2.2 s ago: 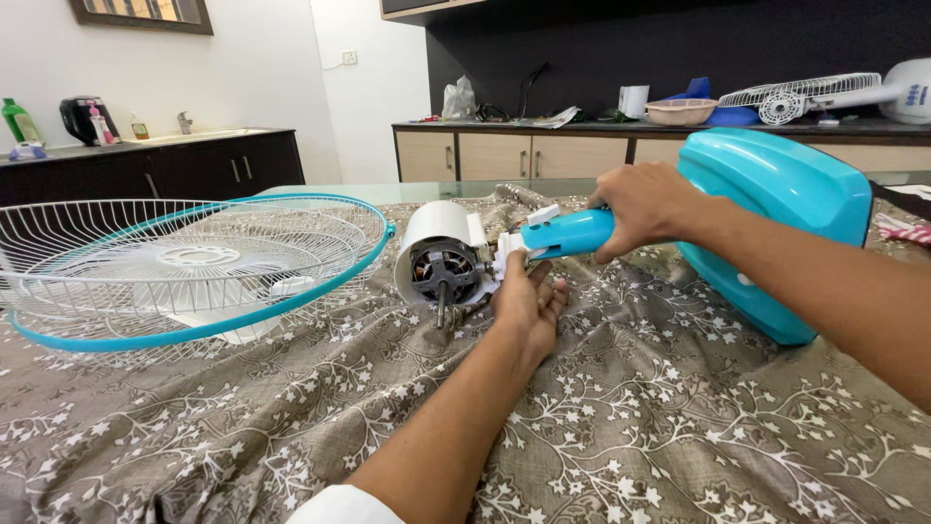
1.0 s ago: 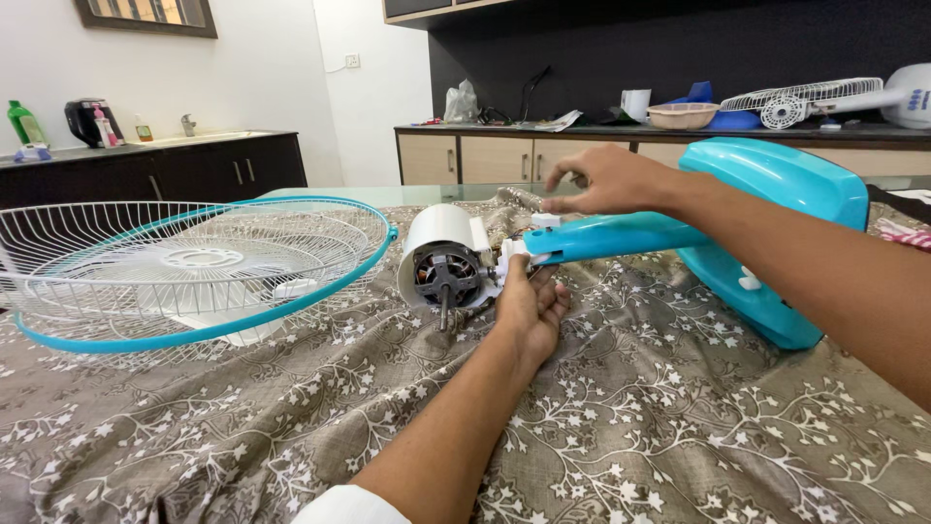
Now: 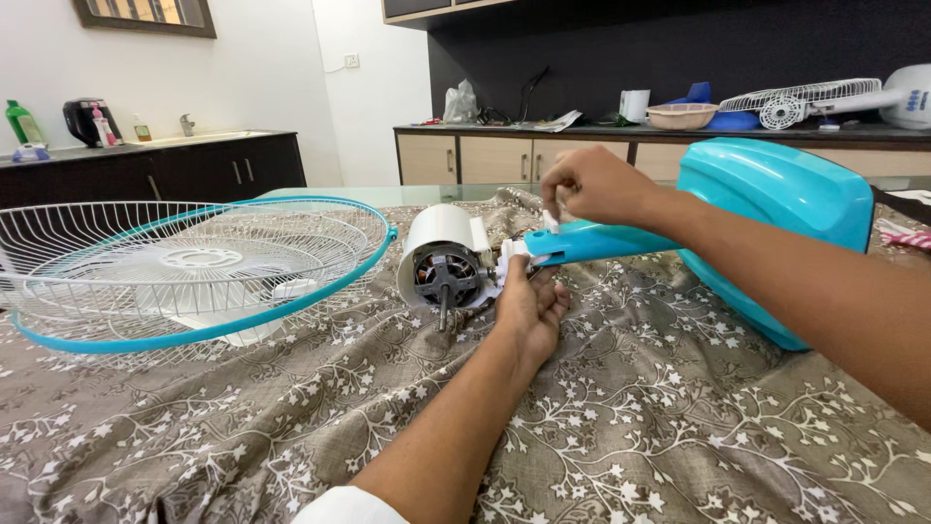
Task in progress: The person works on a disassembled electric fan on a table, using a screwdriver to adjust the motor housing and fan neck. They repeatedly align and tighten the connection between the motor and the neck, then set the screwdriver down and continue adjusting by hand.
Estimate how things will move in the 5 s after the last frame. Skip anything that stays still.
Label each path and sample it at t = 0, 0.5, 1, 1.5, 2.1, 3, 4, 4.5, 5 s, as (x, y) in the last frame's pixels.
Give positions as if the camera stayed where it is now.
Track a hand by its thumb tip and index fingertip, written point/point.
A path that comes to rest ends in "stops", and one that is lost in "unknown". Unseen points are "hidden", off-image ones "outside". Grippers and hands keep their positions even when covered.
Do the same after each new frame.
right hand: (570, 210)/(546, 211) (578, 197)/(550, 205) (577, 208)/(545, 211) (608, 271)/(626, 200) (594, 272)/(609, 216) (597, 276)/(613, 218) (535, 232)/(571, 199) (534, 214)/(544, 191) (544, 218)/(558, 197)

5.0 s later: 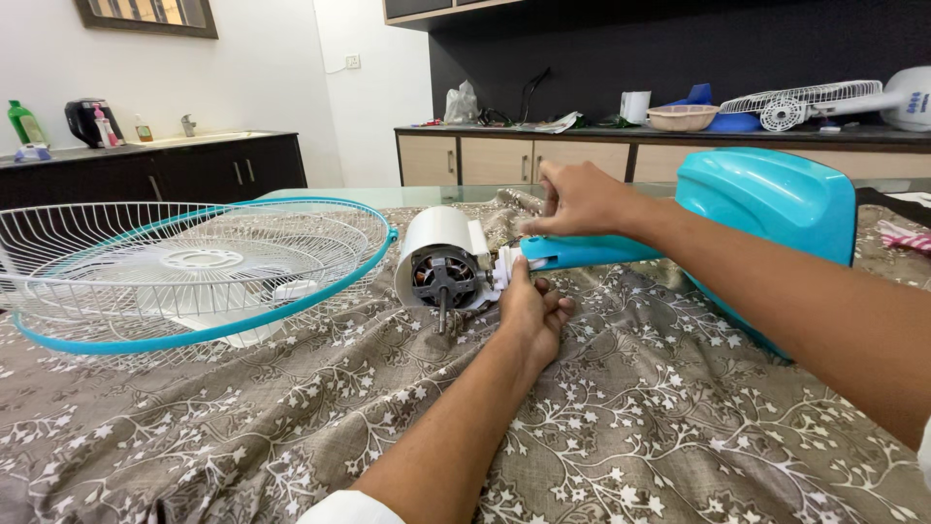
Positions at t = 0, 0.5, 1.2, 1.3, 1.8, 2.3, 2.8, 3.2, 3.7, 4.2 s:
right hand: (543, 220)/(557, 199) (545, 228)/(550, 200) (543, 225)/(545, 205) (550, 220)/(552, 200) (552, 213)/(559, 194) (536, 225)/(537, 196) (530, 228)/(555, 200) (556, 201)/(561, 189) (542, 218)/(549, 200) (589, 281)/(600, 225)

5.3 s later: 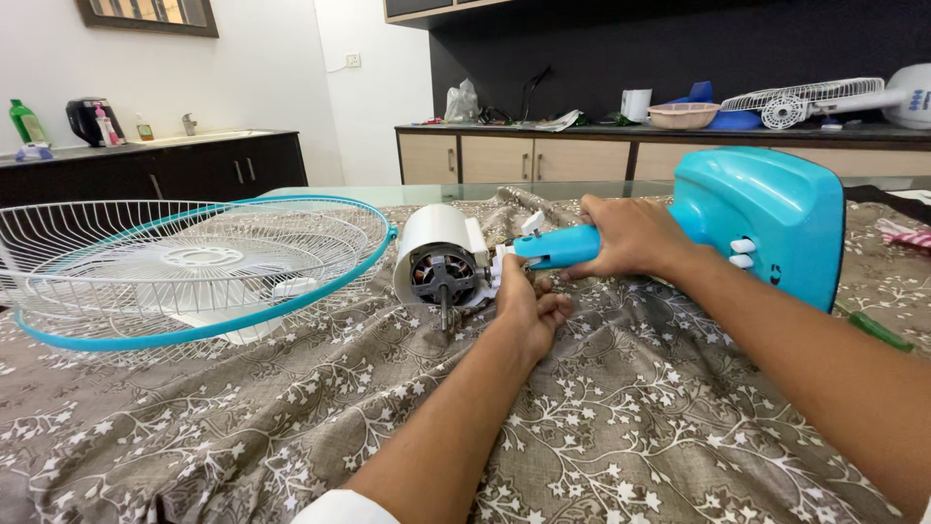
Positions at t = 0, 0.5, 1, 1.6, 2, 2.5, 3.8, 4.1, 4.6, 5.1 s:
turquoise fan base with neck: (720, 226) (719, 231) (735, 211) (733, 196) (738, 202) (746, 204) (749, 202) (747, 204) (721, 226) (719, 223)
white wing knob bolt: (532, 223) (532, 223) (532, 223) (532, 223) (532, 223) (549, 213) (546, 216) stops
left hand: (521, 259)/(538, 275) (510, 252)/(533, 261) (517, 246)/(523, 253) (512, 236)/(526, 242) (521, 242)/(528, 252) (526, 247)/(538, 251) (518, 243)/(533, 247) (520, 246)/(534, 252) (525, 255)/(545, 263) (526, 256)/(544, 264)
right hand: (567, 281)/(597, 226) (554, 257)/(589, 228) (559, 254)/(583, 213) (609, 209)/(616, 209) (598, 226)/(617, 210) (545, 233)/(572, 211) (603, 191)/(628, 223) (604, 203)/(620, 203) (603, 222)/(627, 242) (543, 231)/(549, 214)

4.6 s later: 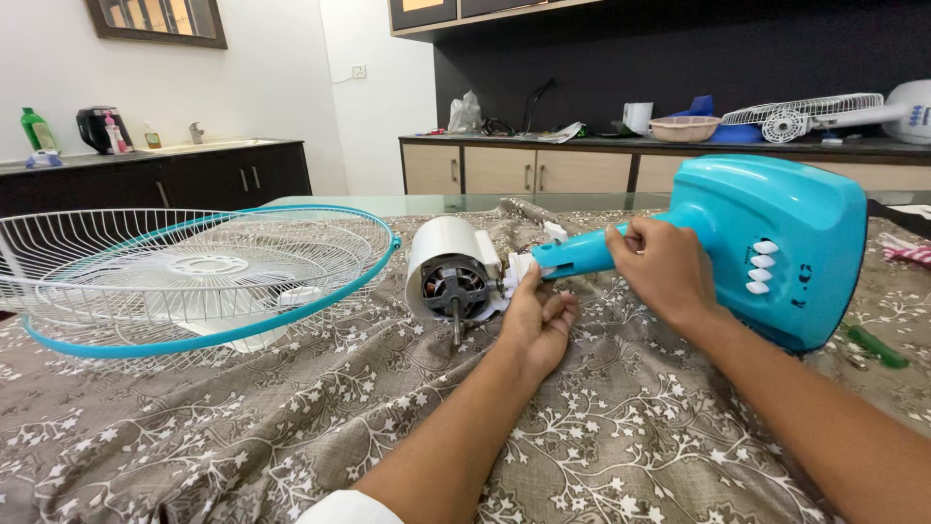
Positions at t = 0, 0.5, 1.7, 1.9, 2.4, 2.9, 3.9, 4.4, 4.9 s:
turquoise fan base with neck: (727, 236) (725, 233) (736, 223) (732, 221) (735, 226) (733, 219) (737, 199) (732, 200) (736, 220)
white wing knob bolt: (554, 230) (552, 232) (606, 319) stops
right hand: (609, 231)/(633, 251) (549, 239)/(555, 223) (618, 289)/(639, 224) (615, 280)/(631, 226) (619, 275)/(605, 225) (620, 272)/(601, 223) (537, 212)/(558, 181) (545, 227)/(556, 202) (571, 269)/(605, 219)

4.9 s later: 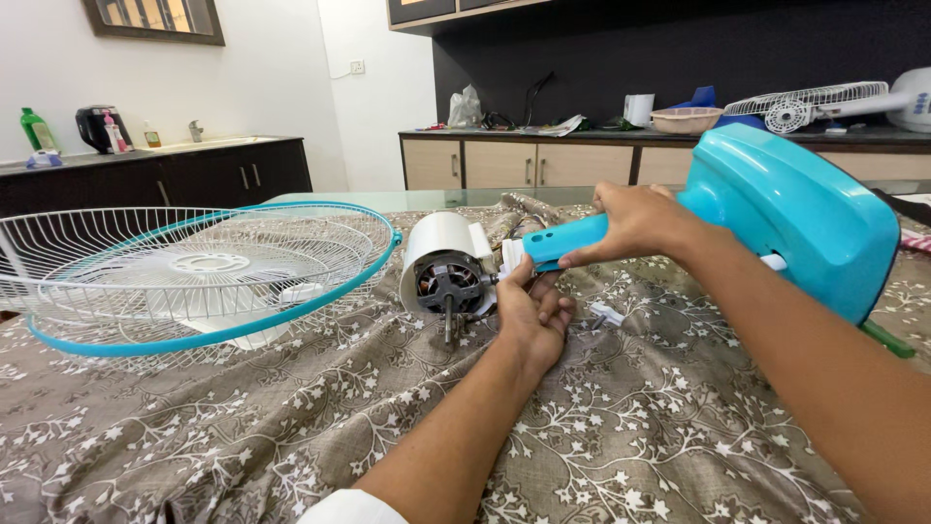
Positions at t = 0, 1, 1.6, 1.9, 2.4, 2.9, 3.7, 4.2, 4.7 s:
turquoise fan base with neck: (739, 215) (726, 223) (731, 228) (741, 220) (741, 203) stops
left hand: (525, 255)/(545, 258) (506, 250)/(544, 264) (484, 235)/(516, 250) (495, 237)/(518, 247) (496, 241)/(513, 247) (502, 242)/(515, 249) (505, 246)/(519, 256) stops
right hand: (572, 265)/(607, 214) (563, 275)/(592, 227) (571, 284)/(609, 226) (571, 282)/(615, 227) (575, 265)/(608, 217) (579, 253)/(610, 193) (579, 263)/(607, 203) stops

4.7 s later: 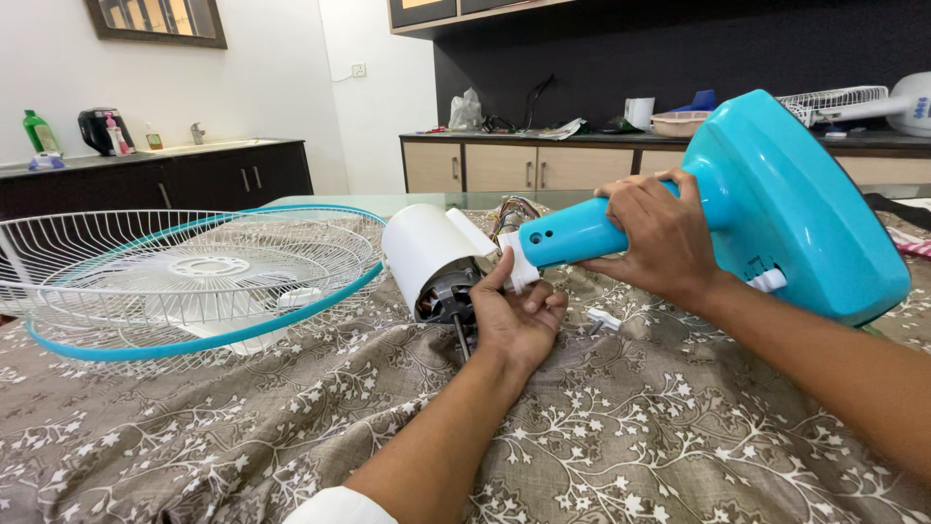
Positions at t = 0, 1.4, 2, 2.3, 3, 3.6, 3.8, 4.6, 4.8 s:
turquoise fan base with neck: (738, 201) (740, 197) (743, 199) (742, 200) (723, 213) (711, 220) (717, 220) (739, 235) (737, 236)
white fan motor housing: (433, 263) (437, 265) (440, 266) (441, 264) (441, 272) (446, 272) (447, 271) (456, 272) (457, 272)
left hand: (506, 248)/(522, 260) (504, 248)/(518, 258) (507, 251)/(521, 261) (506, 249)/(522, 260) (505, 249)/(523, 263) (516, 249)/(542, 269) (516, 247)/(543, 267) (551, 285)/(553, 286) (564, 309)/(561, 282)
right hand: (574, 266)/(600, 202) (552, 235)/(538, 225) (534, 247)/(528, 237) (544, 250)/(528, 237) (618, 272)/(610, 213) (632, 271)/(611, 211) (630, 266)/(612, 213) (648, 280)/(633, 215) (632, 271)/(624, 234)

